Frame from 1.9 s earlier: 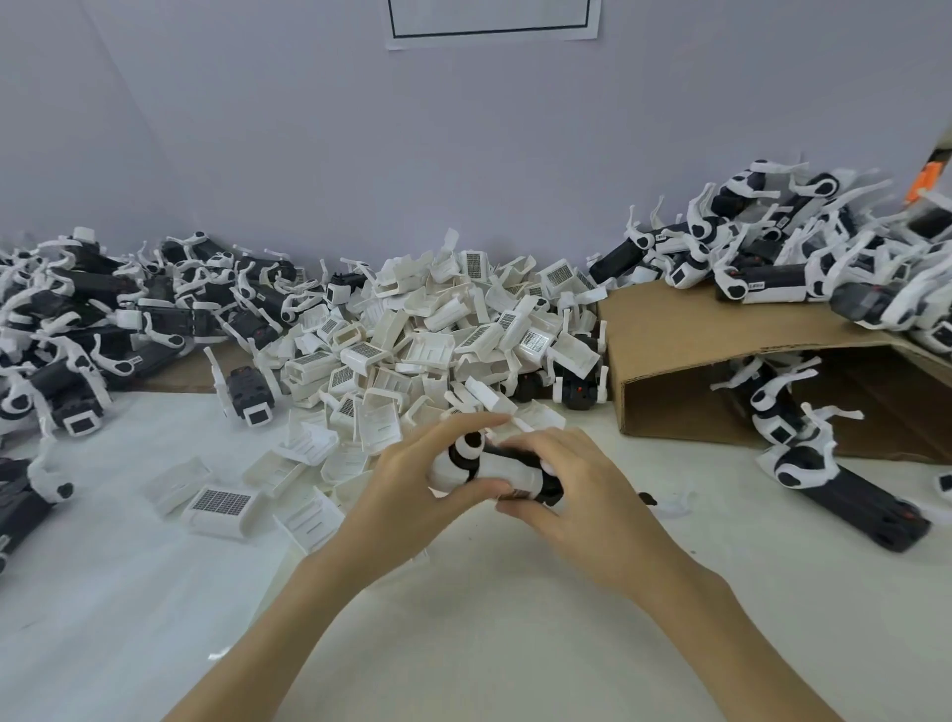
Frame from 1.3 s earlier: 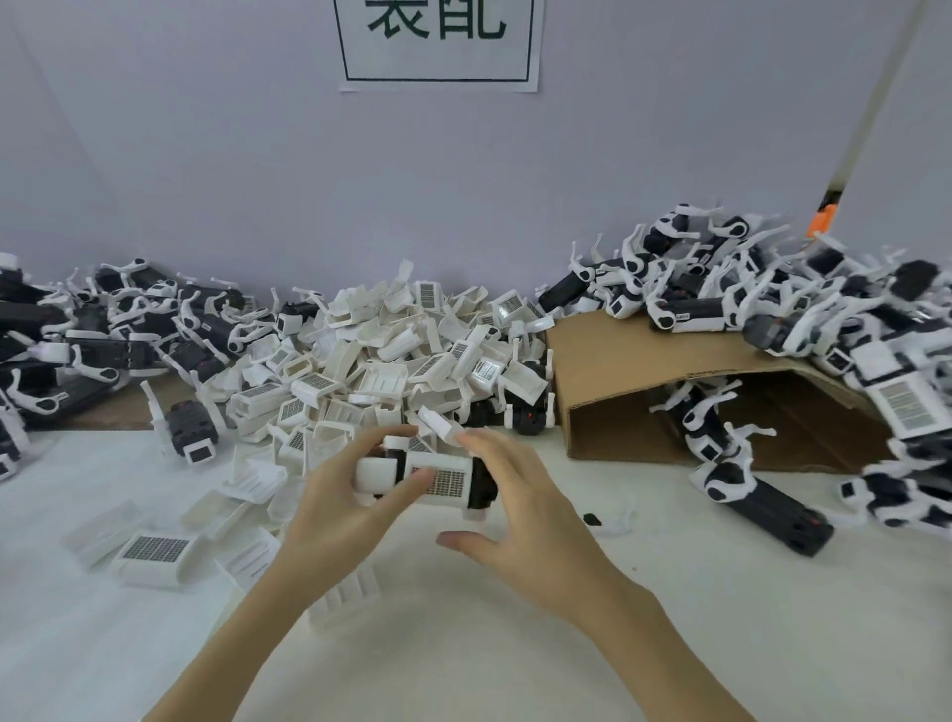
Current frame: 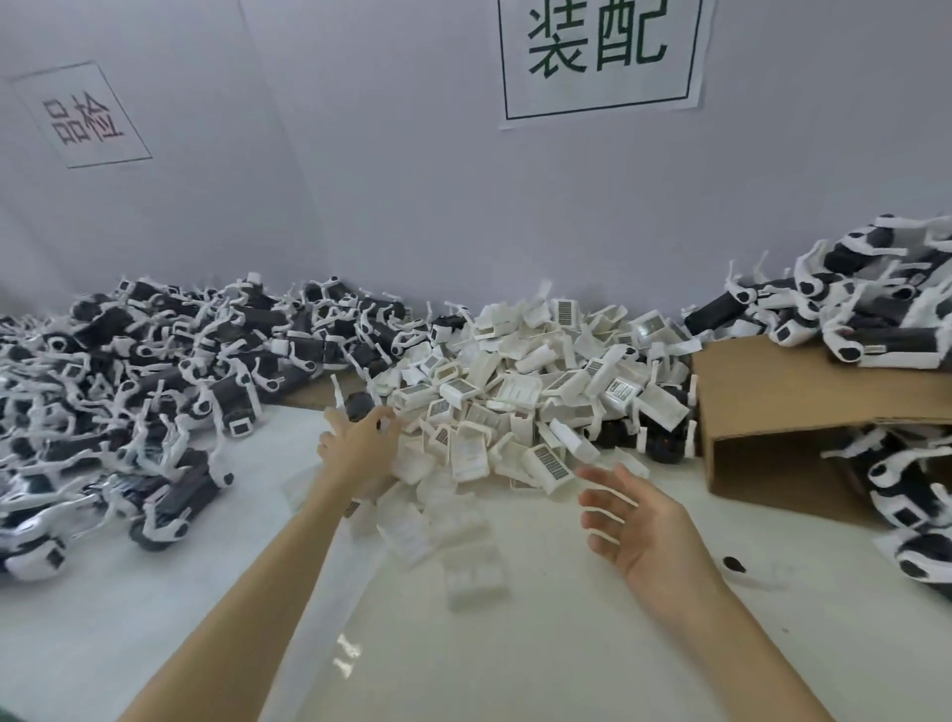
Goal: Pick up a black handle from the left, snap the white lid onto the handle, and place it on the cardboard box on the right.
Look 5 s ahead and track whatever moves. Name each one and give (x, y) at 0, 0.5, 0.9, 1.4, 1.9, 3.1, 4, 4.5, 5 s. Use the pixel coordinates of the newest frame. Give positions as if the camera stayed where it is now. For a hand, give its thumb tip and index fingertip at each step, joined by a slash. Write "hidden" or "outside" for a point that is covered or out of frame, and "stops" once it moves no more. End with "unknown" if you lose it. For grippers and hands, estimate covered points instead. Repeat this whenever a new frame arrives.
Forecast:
black handle with white legs: (360, 408) (424, 366) (603, 482) (580, 480) (582, 503) (574, 485) (558, 463) (559, 475) (561, 488)
left hand: (394, 417)/(390, 411) (430, 381)/(430, 375) (578, 497)/(571, 463) (562, 478)/(517, 410) (559, 515)/(556, 434) (525, 444)/(546, 418) (553, 492)/(530, 431) (553, 515)/(534, 435) (542, 458)/(544, 464)
right hand: (606, 465)/(571, 475) (622, 465)/(590, 468) (632, 460)/(603, 463) (611, 473)/(600, 462) (626, 477)/(609, 470) (570, 510)/(591, 460) (594, 488)/(606, 430) (586, 507)/(601, 449) (603, 467)/(580, 482)

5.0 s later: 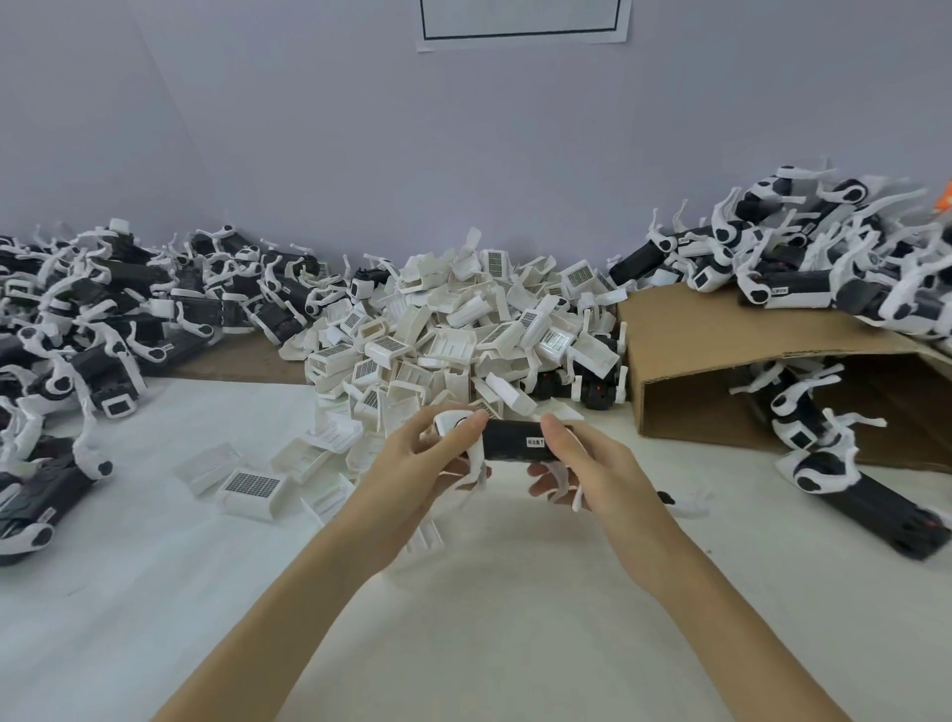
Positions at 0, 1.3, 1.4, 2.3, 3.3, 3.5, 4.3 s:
black handle with white legs: (512, 441) (508, 474) (509, 473) (500, 470) (511, 456) stops
white lid with grid panel: (556, 412) (561, 409) (554, 409) (518, 455) (516, 440) (514, 440) (518, 472)
left hand: (484, 412)/(485, 419) (437, 403)/(471, 421) (432, 403)/(472, 420) (444, 411)/(480, 421) (503, 457)/(508, 420) (502, 458)/(507, 418) (512, 476)/(492, 395)
right hand: (548, 416)/(523, 434) (559, 415)/(553, 413) (555, 416)/(553, 417) (495, 470)/(507, 403) (516, 474)/(522, 418) (509, 473)/(515, 418) (508, 493)/(505, 441)

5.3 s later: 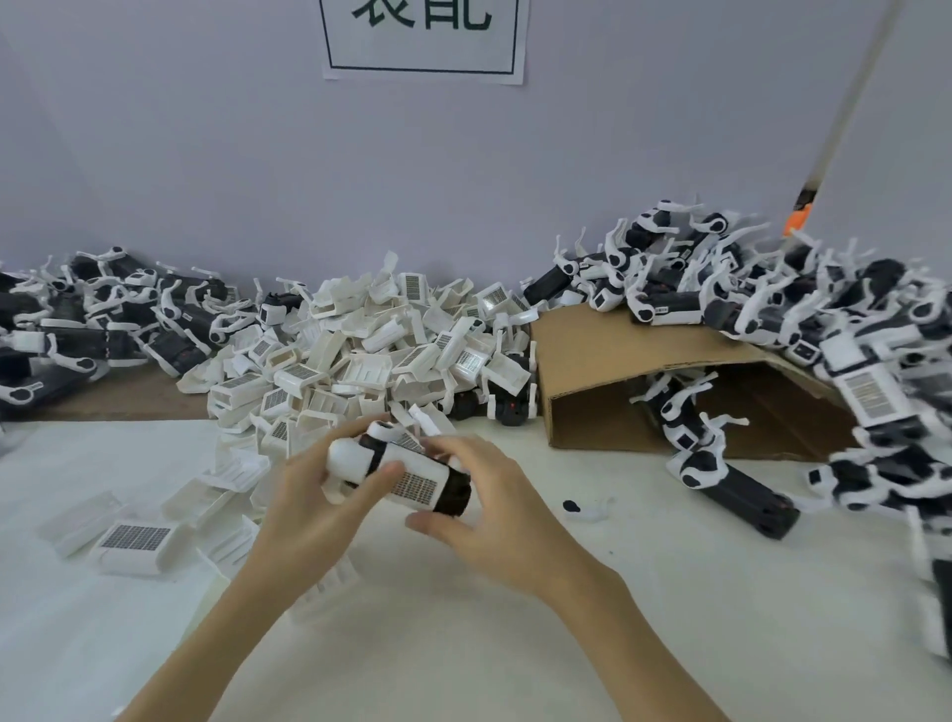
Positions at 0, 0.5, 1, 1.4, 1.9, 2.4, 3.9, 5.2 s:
black handle with white legs: (173, 348) (173, 348) (173, 348) (173, 348) (176, 342) (191, 344) (464, 452) (459, 475)
white lid with grid panel: (415, 481) (404, 464) hidden hidden hidden hidden hidden hidden
left hand: (398, 470)/(390, 423) (361, 427)/(383, 417) (350, 423)/(376, 442) (278, 383)/(283, 391) (197, 346)/(183, 321) (210, 350)/(183, 358) (419, 478)/(433, 397) (494, 530)/(479, 429)
right hand: (406, 518)/(416, 446) (424, 481)/(429, 472) (511, 377)/(487, 385) (510, 421)/(475, 424) (481, 402)/(442, 405) (486, 400)/(448, 404) (496, 437)/(471, 441) (473, 445)/(459, 452)

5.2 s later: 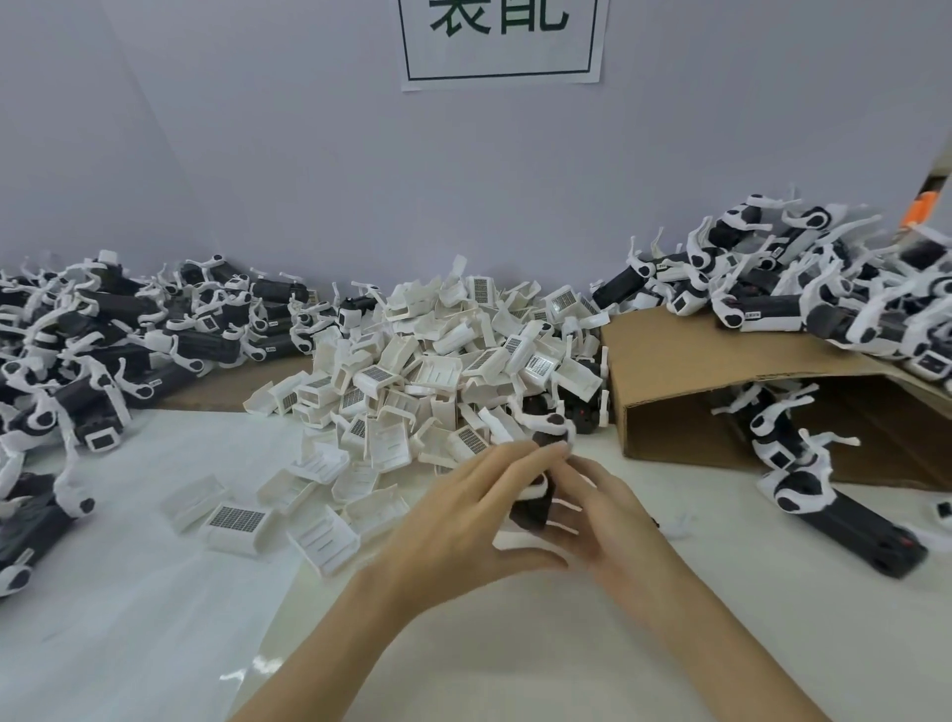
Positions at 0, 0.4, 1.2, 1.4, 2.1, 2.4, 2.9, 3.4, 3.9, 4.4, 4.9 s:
black handle with white legs: (535, 484) (535, 459) (546, 475) (539, 483) (523, 448) (534, 448) (512, 455) (476, 481) (472, 473) (444, 467) (476, 488)
white lid with grid panel: (503, 427) (503, 427) (503, 427) (503, 427) (503, 427) (503, 427) (503, 427) (503, 427) (503, 427) (499, 426) (568, 443)
left hand: (569, 542)/(555, 437) (540, 487)/(523, 403) (559, 499)/(545, 419) (565, 514)/(551, 434) (453, 401)/(496, 410) (518, 435)/(516, 401) (518, 446)/(497, 414) (430, 404)/(465, 436) (448, 414)/(455, 439) (407, 405)/(424, 445) (441, 412)/(458, 457)
right hand: (546, 452)/(530, 458) (519, 488)/(523, 440) (527, 509)/(507, 471) (533, 519)/(508, 490) (570, 444)/(536, 451) (566, 455)/(519, 468) (537, 464)/(541, 427) (475, 541)/(509, 457) (503, 489)/(507, 440) (506, 458)/(496, 443) (560, 456)/(557, 437)

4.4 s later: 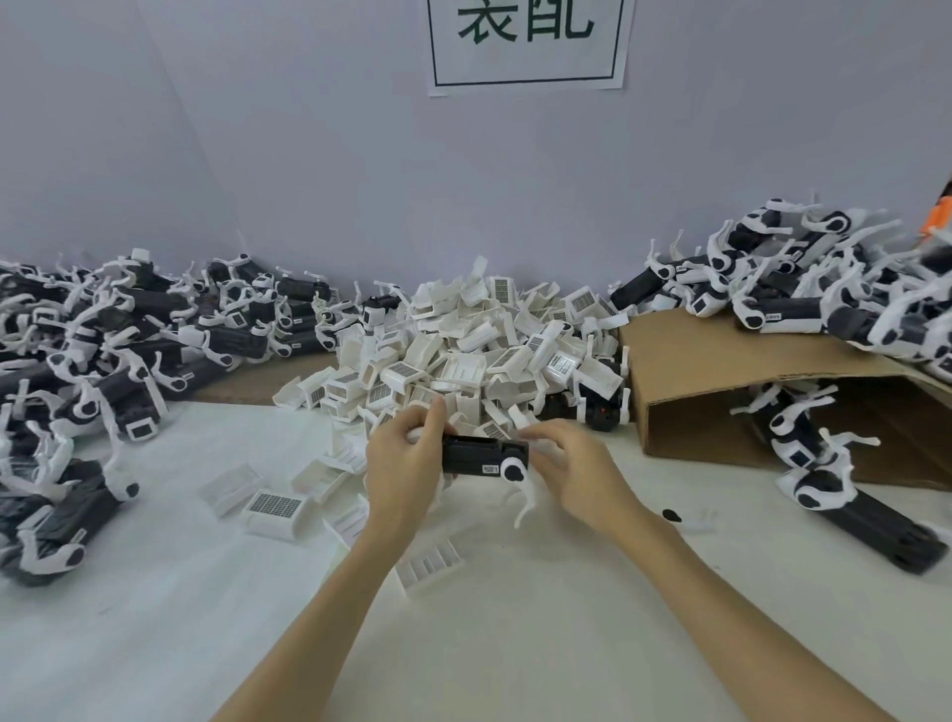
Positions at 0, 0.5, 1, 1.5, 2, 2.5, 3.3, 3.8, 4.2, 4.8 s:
black handle with white legs: (479, 457) (509, 476) (531, 488) (529, 486) (527, 487) (535, 473) (533, 475) (531, 474) (541, 462) (539, 459)
white lid with grid panel: (524, 421) (593, 438) (595, 453) (563, 470) (534, 471) (539, 458) (536, 459) (535, 463) (547, 467) (541, 471)
left hand: (440, 398)/(455, 437) (473, 405)/(488, 448) (471, 403)/(516, 454) (487, 407)/(521, 432) (481, 404)/(516, 431) (531, 483)/(535, 443) (530, 483)/(529, 448) (527, 486)/(527, 455) (532, 497)/(526, 406) (529, 473)/(521, 440)
right hand: (531, 452)/(521, 438) (586, 450)/(582, 432) (599, 423)/(582, 445) (533, 481)/(554, 446) (531, 497)/(520, 454) (533, 492)/(540, 440) (540, 496)/(545, 446) (539, 491)/(543, 452) (557, 477)/(550, 451) (548, 484)/(545, 449)

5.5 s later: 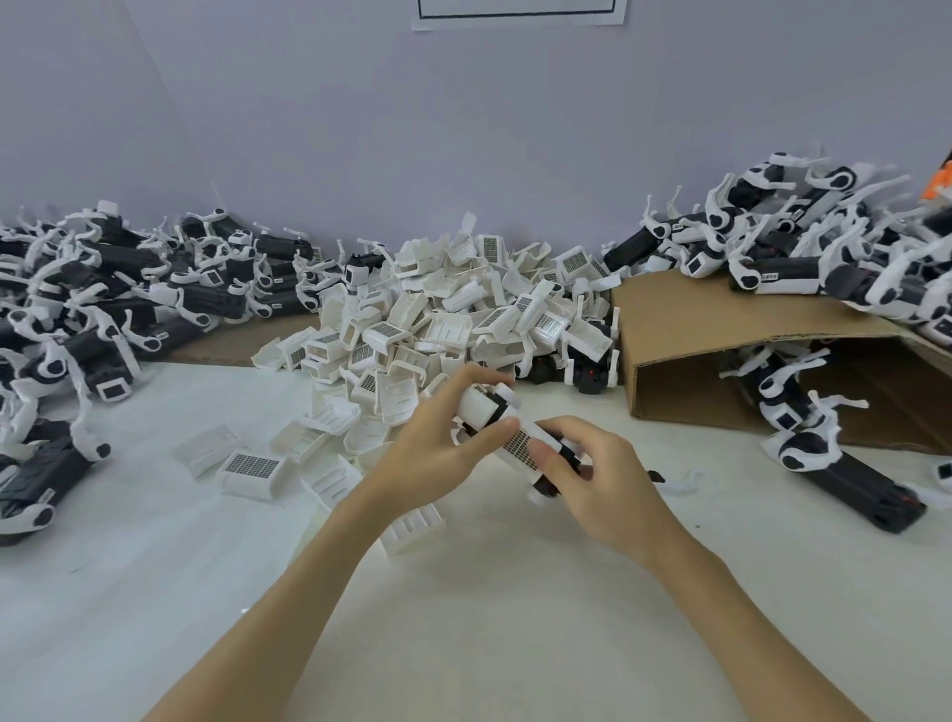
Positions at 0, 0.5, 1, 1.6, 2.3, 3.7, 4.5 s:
black handle with white legs: (518, 442) (542, 437) (534, 433) (552, 429) (525, 409) hidden hidden
white lid with grid panel: (521, 447) (550, 431) (537, 420) (542, 413) (547, 405) hidden hidden
left hand: (513, 420)/(512, 386) (527, 447)/(523, 410) (529, 443)/(536, 399) (557, 428)/(548, 387) (482, 353)/(511, 368) (465, 385)/(467, 395) (183, 365)/(153, 367)
right hand: (535, 441)/(524, 435) (566, 406)/(539, 416) (532, 451)/(543, 408) (539, 454)/(524, 401) (567, 411)/(532, 406) (556, 365)/(524, 367) (506, 367)/(467, 370)

